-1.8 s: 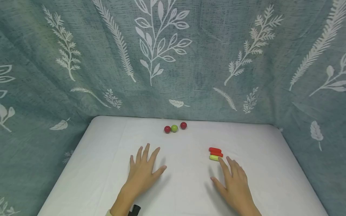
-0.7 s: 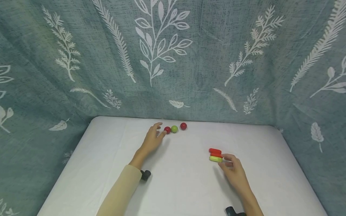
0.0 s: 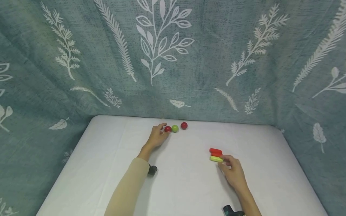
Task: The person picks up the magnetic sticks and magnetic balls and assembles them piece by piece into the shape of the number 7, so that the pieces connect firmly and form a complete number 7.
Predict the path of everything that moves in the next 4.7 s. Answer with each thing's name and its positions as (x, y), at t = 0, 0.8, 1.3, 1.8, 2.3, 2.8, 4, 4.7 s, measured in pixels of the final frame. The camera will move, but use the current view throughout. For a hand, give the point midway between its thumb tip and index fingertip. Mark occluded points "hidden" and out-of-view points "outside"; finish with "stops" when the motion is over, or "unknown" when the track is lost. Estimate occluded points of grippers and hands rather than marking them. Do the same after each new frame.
red magnetic ball: (168, 130) (168, 130) (168, 130) (167, 134) (164, 147) (162, 154) (163, 158) (164, 159)
yellow-green magnetic stick: (216, 159) (216, 160) (215, 160) (215, 161) (206, 161) (193, 161) (177, 160) (173, 160)
left hand: (172, 127) (173, 129) (172, 129) (171, 132) (169, 145) (168, 151) (168, 155) (168, 156)
right hand: (222, 158) (222, 160) (222, 160) (220, 160) (212, 160) (199, 160) (184, 159) (180, 159)

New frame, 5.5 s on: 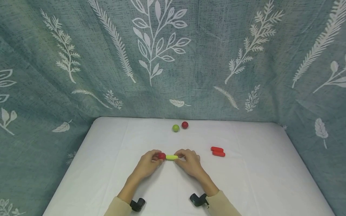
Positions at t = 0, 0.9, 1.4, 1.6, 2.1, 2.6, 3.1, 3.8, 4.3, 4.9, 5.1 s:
red magnetic ball: (185, 125) (185, 125) (185, 125) (185, 125) (185, 125) (185, 125) (185, 125) (185, 125) (187, 129) (187, 146) (185, 151)
right hand: (179, 156) (179, 156) (181, 153) (186, 145) (192, 128) (190, 124) (190, 124) (190, 124) (190, 129) (191, 145) (189, 150)

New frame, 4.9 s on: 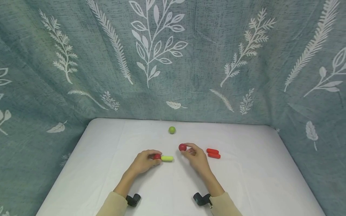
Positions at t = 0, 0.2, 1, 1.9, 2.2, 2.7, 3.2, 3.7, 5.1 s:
red magnetic ball: (183, 148) (181, 152) (178, 158) stops
red magnetic stick: (214, 155) (214, 155) (214, 155) (214, 155) (214, 155) (214, 155) (214, 155) (214, 155) (208, 161)
right hand: (187, 146) (185, 151) (182, 157) (181, 158) (181, 158) (190, 158) (214, 154) (220, 154) (214, 161)

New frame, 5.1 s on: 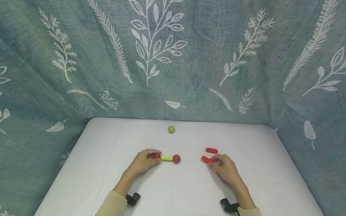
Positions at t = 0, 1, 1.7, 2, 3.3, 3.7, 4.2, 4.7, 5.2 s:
red magnetic stick: (208, 160) (181, 178) (176, 181) (174, 182) (171, 183) stops
right hand: (213, 160) (187, 177) (181, 185) (178, 187) (174, 188) unknown

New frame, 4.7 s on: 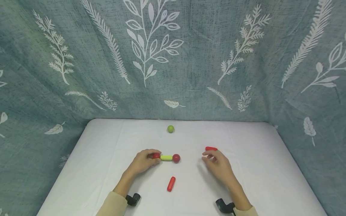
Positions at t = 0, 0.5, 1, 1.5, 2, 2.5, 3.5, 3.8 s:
red magnetic stick: (211, 149) (211, 149) (211, 149) (211, 149) (209, 150) (203, 157) (190, 165) (188, 167)
right hand: (206, 155) (215, 146) (214, 147) (214, 147) (211, 149) (204, 156) (193, 163) (191, 165)

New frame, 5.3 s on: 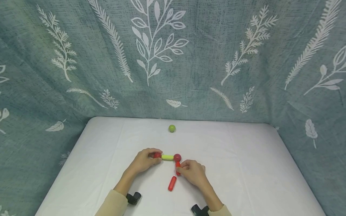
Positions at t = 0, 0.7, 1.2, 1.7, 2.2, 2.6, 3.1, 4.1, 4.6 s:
left hand: (166, 154) (168, 161) (176, 182) stops
right hand: (182, 166) (182, 166) (182, 165) (181, 165) (184, 159) (180, 164) stops

